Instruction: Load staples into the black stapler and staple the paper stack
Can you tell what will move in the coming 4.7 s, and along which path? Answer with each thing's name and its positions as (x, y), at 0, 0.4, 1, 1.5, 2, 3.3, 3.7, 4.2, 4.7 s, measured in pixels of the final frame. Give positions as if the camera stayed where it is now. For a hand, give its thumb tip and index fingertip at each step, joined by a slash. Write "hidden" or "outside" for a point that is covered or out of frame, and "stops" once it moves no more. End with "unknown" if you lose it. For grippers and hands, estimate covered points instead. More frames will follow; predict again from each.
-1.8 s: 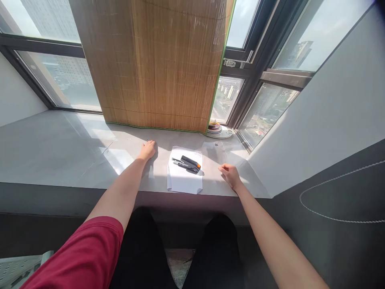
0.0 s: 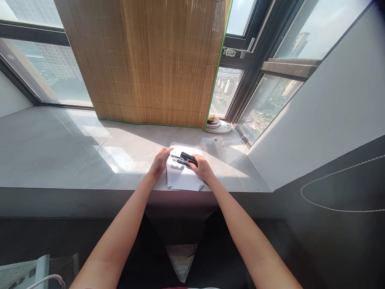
black stapler with orange button: (187, 160) (187, 160) (188, 164) (189, 164) (196, 160) (214, 149) (214, 148) (210, 149) (208, 150)
left hand: (169, 154)/(175, 150) (170, 155)/(177, 149) (177, 164)/(179, 164) (177, 166)/(179, 166) (176, 161)/(179, 161) (175, 157)/(175, 160) (189, 146)/(190, 145) (187, 144)/(190, 147) (192, 146)/(195, 146)
right hand: (189, 163)/(189, 158) (190, 163)/(189, 159) (191, 166)/(189, 161) (191, 165)/(189, 161) (197, 160)/(197, 156) (216, 146)/(216, 144) (215, 147)/(215, 144) (212, 148)/(212, 146) (209, 149)/(206, 144)

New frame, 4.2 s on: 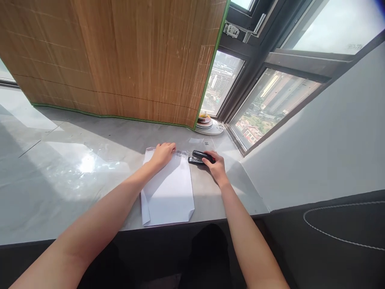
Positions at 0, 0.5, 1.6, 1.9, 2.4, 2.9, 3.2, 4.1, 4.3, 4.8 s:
black stapler with orange button: (202, 158) (199, 159) (197, 158) (196, 158) (196, 158) (195, 158) (206, 154) (199, 157) (174, 169) (173, 171)
left hand: (172, 150)/(176, 153) (179, 153)/(182, 152) (183, 167)/(191, 168) (184, 167)/(192, 169) (184, 168)/(192, 169) (183, 167)/(191, 168) (182, 167)/(191, 161) (137, 123)/(137, 140) stops
right hand: (204, 158)/(203, 154) (201, 159)/(196, 152) (200, 158)/(192, 152) (200, 158)/(192, 152) (200, 159)/(191, 152) (198, 162)/(189, 152) (208, 157)/(208, 149) (197, 158)/(200, 157) (176, 170)/(177, 168) (210, 138)/(216, 150)

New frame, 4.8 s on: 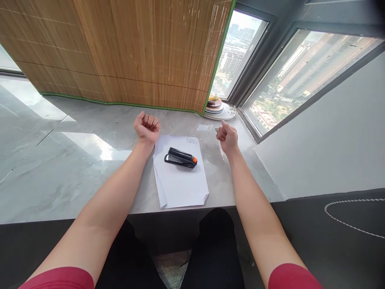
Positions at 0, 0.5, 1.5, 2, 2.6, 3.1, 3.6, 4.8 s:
black stapler with orange button: (181, 158) (181, 158) (177, 156) (210, 152) (212, 153) (212, 153) (212, 153) (107, 151)
white paper stack: (180, 173) (180, 173) (180, 173) (212, 165) (211, 164) (211, 164) (210, 163) (109, 166)
left hand: (144, 109)/(142, 126) (146, 110)/(144, 126) (148, 111)/(145, 126) (148, 111)/(145, 126) (149, 111)/(145, 126) (148, 113)/(143, 127) (115, 147)/(104, 139) (64, 163)/(60, 153)
right hand: (221, 121)/(226, 135) (211, 130)/(222, 138) (179, 164)/(173, 153) (210, 159)/(209, 155) (228, 139)/(230, 143) (216, 132)/(216, 128) (212, 135)/(213, 128) (120, 131)/(122, 122)

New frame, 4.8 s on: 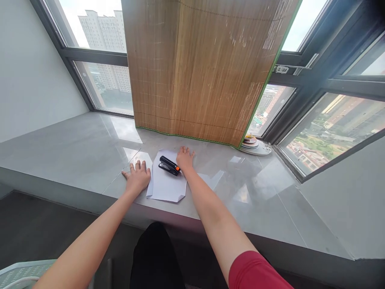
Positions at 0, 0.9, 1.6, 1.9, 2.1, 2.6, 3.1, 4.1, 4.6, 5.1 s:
black stapler with orange button: (169, 166) (168, 165) (191, 173) (216, 178) (217, 177) (217, 177) (219, 180) (220, 181) (217, 178) (214, 195)
white paper stack: (168, 177) (167, 175) (191, 184) (218, 189) stops
left hand: (147, 169)/(144, 162) (144, 169)/(145, 164) (194, 190)/(184, 176) (223, 195)/(210, 179) (221, 190)/(211, 181) (196, 187)/(199, 184) (198, 188)/(199, 182) (199, 189)/(198, 186) (196, 181)/(196, 176) (190, 179)/(192, 178)
right hand: (178, 153)/(179, 147) (270, 182)/(280, 191) (266, 183)/(276, 192) (262, 184)/(273, 192) (258, 186)/(266, 193) (245, 182)/(245, 188) (225, 186)/(223, 178) (235, 187)/(230, 184) (220, 184)/(218, 178) (220, 204)/(208, 199)

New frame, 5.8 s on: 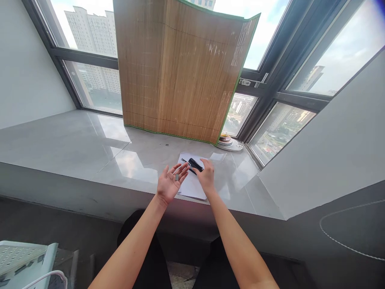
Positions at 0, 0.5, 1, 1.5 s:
small strip of staples: (176, 177) (185, 179) (224, 148) (220, 155)
left hand: (169, 165)/(180, 165) (176, 165)/(184, 167) (168, 170)/(164, 164) (165, 161)/(166, 159)
right hand: (194, 166)/(196, 163) (188, 181)/(187, 180) (222, 150)/(224, 150) (218, 156)/(221, 152)

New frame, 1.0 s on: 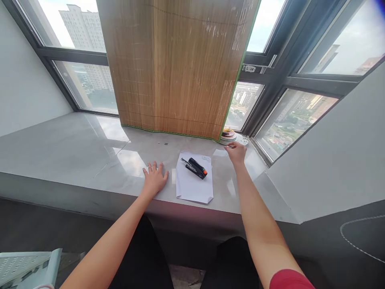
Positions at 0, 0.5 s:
small strip of staples: (227, 145) (223, 153)
left hand: (167, 172)/(163, 165) (164, 162)/(165, 160)

